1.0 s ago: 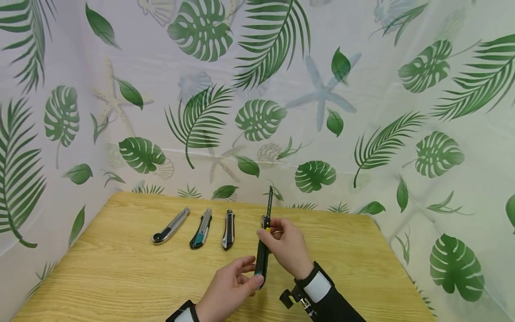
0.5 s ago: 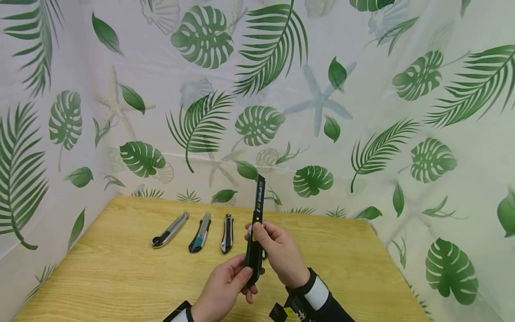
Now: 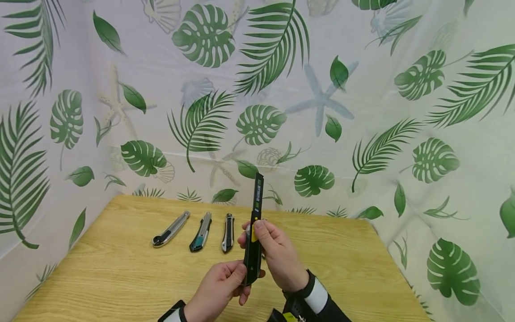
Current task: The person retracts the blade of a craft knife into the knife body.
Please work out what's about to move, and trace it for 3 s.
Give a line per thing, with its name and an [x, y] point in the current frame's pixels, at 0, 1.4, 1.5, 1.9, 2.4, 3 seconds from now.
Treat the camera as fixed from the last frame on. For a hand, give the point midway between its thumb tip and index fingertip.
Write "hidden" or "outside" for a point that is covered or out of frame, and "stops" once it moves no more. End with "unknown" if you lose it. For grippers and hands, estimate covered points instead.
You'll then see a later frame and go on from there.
black and yellow craft knife: [253, 245] [243, 240] [245, 240] [251, 238] [291, 230] [304, 242]
left hand: [262, 255] [253, 248] [253, 247] [256, 247] [257, 270] [259, 289]
right hand: [258, 219] [246, 236] [247, 236] [252, 238] [293, 224] [308, 239]

